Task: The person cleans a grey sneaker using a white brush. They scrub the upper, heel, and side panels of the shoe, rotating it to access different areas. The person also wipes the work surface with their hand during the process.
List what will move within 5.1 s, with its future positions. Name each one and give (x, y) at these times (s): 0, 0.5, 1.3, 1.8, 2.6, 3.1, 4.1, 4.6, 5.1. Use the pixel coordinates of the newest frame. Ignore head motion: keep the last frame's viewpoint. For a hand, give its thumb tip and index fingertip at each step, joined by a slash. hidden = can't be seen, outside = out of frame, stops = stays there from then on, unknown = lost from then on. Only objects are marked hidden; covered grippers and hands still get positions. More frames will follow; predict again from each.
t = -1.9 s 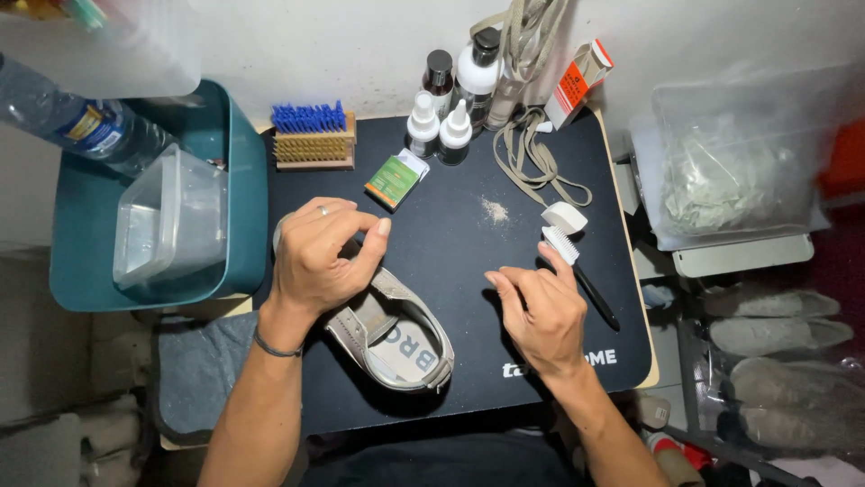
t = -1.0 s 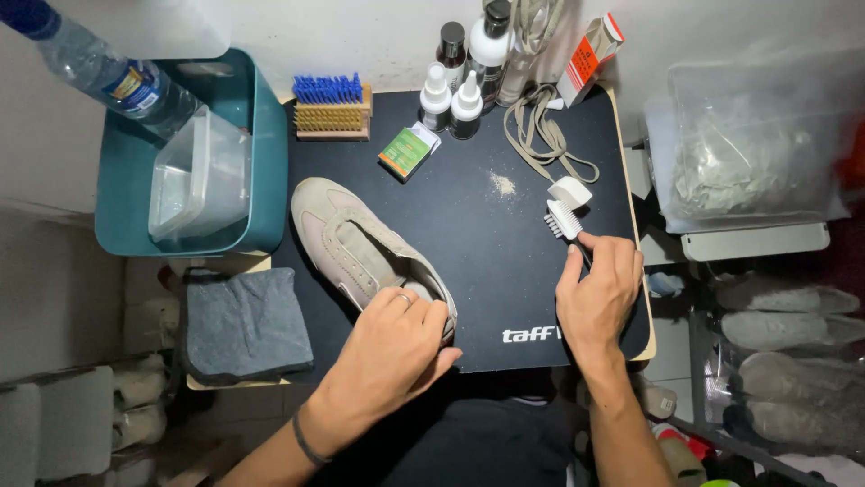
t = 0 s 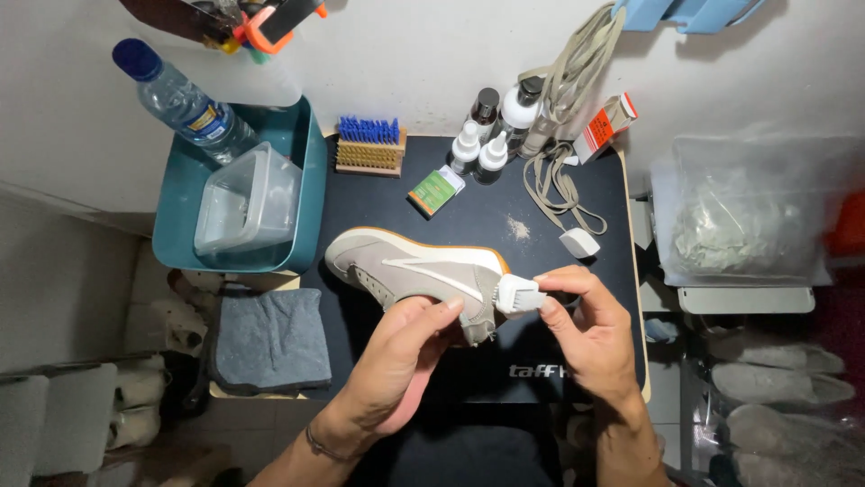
grey sneaker: (419, 276) (433, 272) (446, 277) (450, 276) (449, 279) (448, 285) (445, 291) (442, 285) (441, 283)
white brush with black handle: (530, 295) (506, 328) (551, 306) (530, 338) (548, 332) (522, 348) (555, 314) (564, 305) (551, 339)
left hand: (461, 299)/(487, 314) (467, 300)/(500, 298) (488, 309)/(518, 312) (492, 307)/(521, 310) (493, 312)/(519, 300) (488, 308)/(523, 317) (494, 319)/(520, 335) (486, 306)/(516, 330) (478, 300)/(512, 314)
right hand: (543, 303)/(540, 285) (523, 318)/(519, 308) (572, 299)/(569, 294) (560, 324)/(549, 317) (565, 322)/(570, 318) (540, 342)/(544, 333) (577, 312)/(574, 313) (583, 293)/(592, 304) (565, 319)/(574, 325)

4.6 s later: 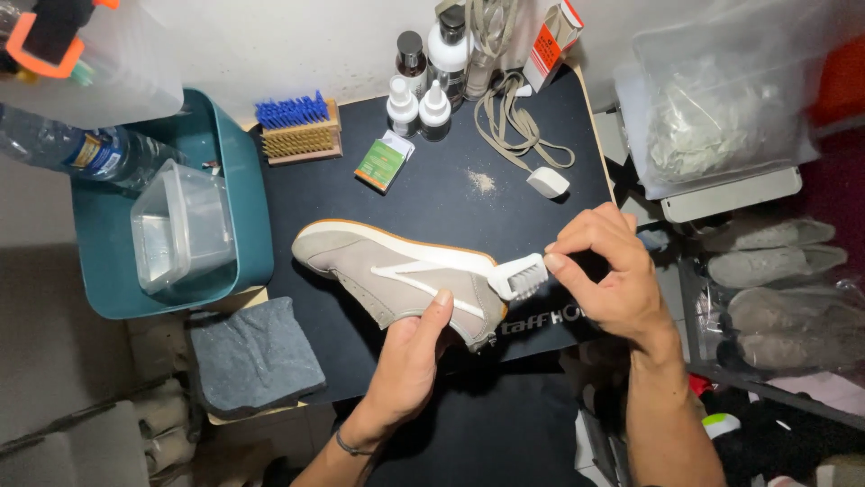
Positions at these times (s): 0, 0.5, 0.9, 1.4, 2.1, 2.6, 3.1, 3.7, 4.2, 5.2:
white brush with black handle: (528, 273) (518, 317) (519, 300) (489, 311) (526, 267) (534, 265) (521, 268) (537, 282) stops
left hand: (446, 294)/(486, 307) (436, 290)/(477, 293) (434, 298)/(476, 304) (440, 300)/(476, 302) (474, 301)/(478, 268) (498, 312)/(494, 279) (497, 309)/(499, 287) (481, 287)/(476, 263) (479, 285)/(474, 261) (480, 279)/(478, 255)
right hand: (547, 255)/(558, 265) (530, 291)/(540, 296) (535, 276)/(540, 280) (503, 291)/(511, 295) (543, 261)/(546, 273) (554, 260)/(552, 263) (537, 263)/(537, 270) (552, 272)/(553, 279) (548, 270)/(553, 279) (537, 264)/(545, 271)

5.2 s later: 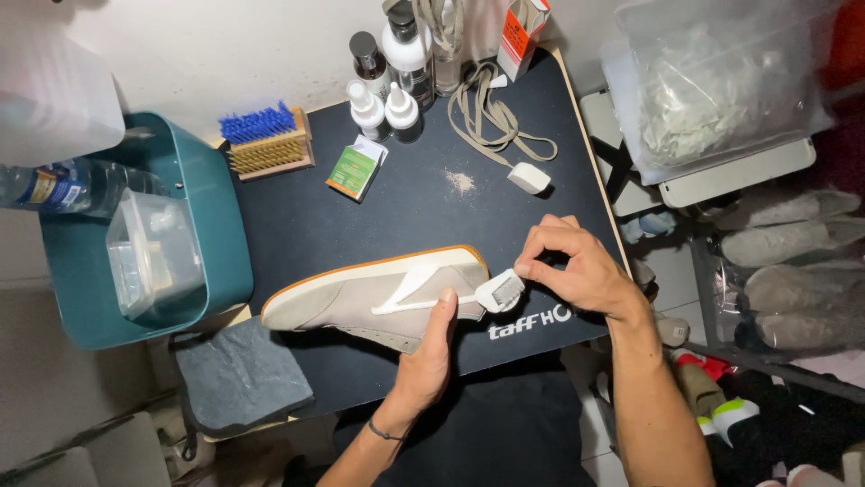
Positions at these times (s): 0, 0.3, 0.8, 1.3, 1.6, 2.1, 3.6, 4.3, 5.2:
grey sneaker: (378, 300) (377, 299) (379, 300) (363, 293) (348, 289) (338, 293) (338, 286) (350, 283) (349, 281)
white brush with black handle: (510, 285) (491, 263) (495, 265) (535, 224) (549, 180) (511, 135) (471, 283) (486, 254) (469, 301)
white eraser block: (528, 177) (528, 177) (515, 185) (500, 195) (500, 195) (471, 159) (428, 129) stops
left hand: (448, 290)/(451, 263) (447, 291)/(447, 259) (448, 290)/(449, 261) (415, 293)/(426, 277) (427, 308)/(435, 279) (418, 329)/(431, 305) (425, 316)/(435, 298) (403, 304)/(430, 319) (410, 302)/(424, 331)
right hand: (514, 268)/(524, 275) (497, 245)/(507, 252) (503, 248)/(510, 256) (555, 226)/(549, 220) (516, 217)/(530, 183) (474, 167)/(483, 160) (480, 263)/(493, 270) (503, 230)/(517, 239) (486, 267)/(502, 277)

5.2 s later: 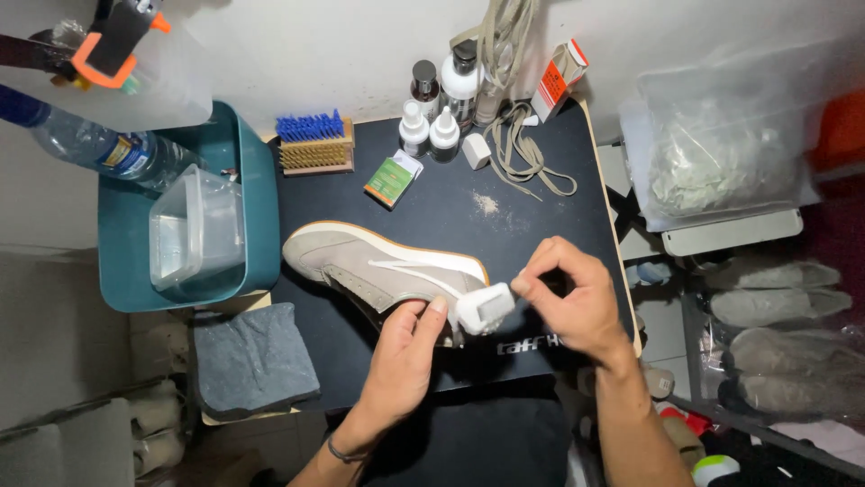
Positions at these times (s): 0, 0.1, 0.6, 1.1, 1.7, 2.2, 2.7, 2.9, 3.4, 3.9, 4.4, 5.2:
grey sneaker: (387, 273) (388, 273) (387, 274) (384, 275) (392, 249) (391, 259) (381, 260) (382, 258) (383, 261) (385, 259) (374, 254) (403, 321)
white brush with black handle: (496, 304) (488, 316) (522, 276) (523, 264) (518, 244) (514, 252) (508, 248) (517, 242) (522, 246) (534, 252) (497, 255) (531, 247)
left hand: (440, 299)/(448, 329) (436, 298)/(446, 327) (444, 284)/(462, 310) (439, 271)/(460, 280) (476, 340)/(462, 303) (468, 306)/(461, 291) (473, 287)/(477, 254) (475, 284)/(480, 252) (474, 283)/(480, 253) (468, 274)/(470, 252) (437, 268)/(430, 221) (416, 264)/(427, 238)
right hand: (515, 275)/(528, 286) (500, 291)/(514, 291) (539, 261)/(547, 268) (543, 252)/(548, 261) (542, 241)/(548, 251) (532, 242)/(536, 255) (516, 231)/(527, 242) (525, 228)/(537, 238) (536, 232)/(550, 241) (556, 241)/(567, 252) (518, 244)/(525, 256) (557, 240)/(545, 250)

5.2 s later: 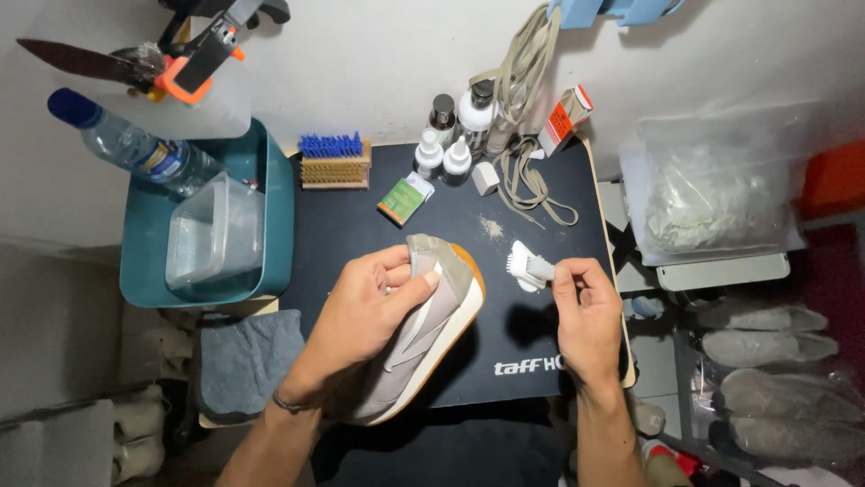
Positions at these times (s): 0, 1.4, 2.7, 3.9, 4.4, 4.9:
grey sneaker: (416, 331) (418, 361) (421, 362) (424, 377) (425, 355) (420, 354)
white brush with black handle: (538, 271) (486, 295) (512, 312) (469, 300) (455, 262) (466, 258)
left hand: (433, 279)/(443, 255) (419, 285)/(435, 280) (415, 291)/(430, 284) (430, 317)/(435, 338) (420, 294)/(432, 277) (427, 294)/(440, 295)
right hand: (563, 266)/(551, 275) (524, 318)/(505, 302) (547, 336)/(530, 322) (503, 326)/(487, 311) (481, 299)/(471, 280) (497, 288)/(487, 271)

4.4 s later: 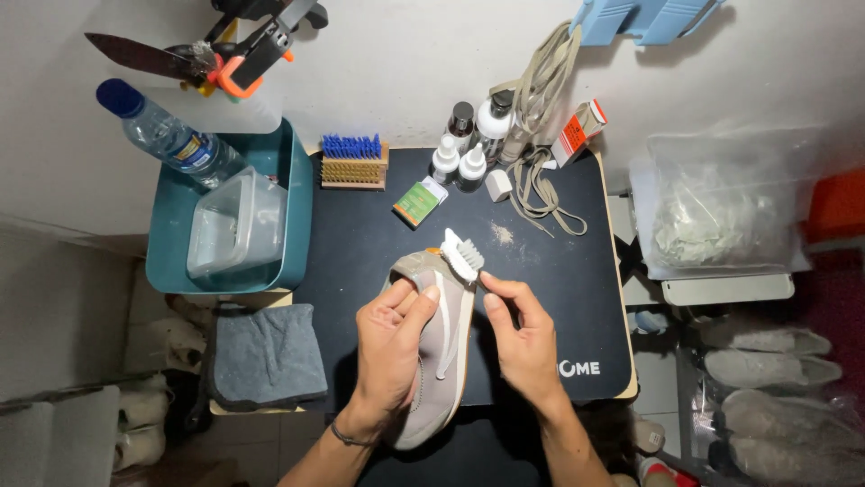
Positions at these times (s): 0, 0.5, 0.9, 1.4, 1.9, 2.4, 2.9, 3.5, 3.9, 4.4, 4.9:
grey sneaker: (437, 348) (432, 346) (436, 346) (436, 337) (441, 295) (444, 259) (418, 271) (418, 269) (410, 272) (413, 278) (419, 286)
white brush with black handle: (468, 261) (478, 258) (484, 285) (471, 265) (545, 263) (550, 299) (444, 351) (478, 327) (452, 345) (473, 331) (495, 297)
left hand: (435, 289)/(446, 274) (440, 290)/(452, 291) (450, 296)/(438, 326) (447, 288)/(459, 289) (460, 292)/(460, 267) (446, 293)/(412, 310) (428, 306)/(406, 337) (442, 326)/(463, 330) (441, 310)/(439, 354) (439, 311)/(443, 350) (445, 320)/(434, 360)
right hand: (492, 298)/(482, 279) (507, 288)/(498, 271) (514, 308)/(500, 295) (499, 289)/(487, 276) (561, 293)/(535, 283) (566, 292)/(544, 294) (467, 327)/(478, 329) (491, 299)/(501, 307) (464, 316)/(479, 320) (484, 297)/(495, 305) (508, 271)/(521, 281)

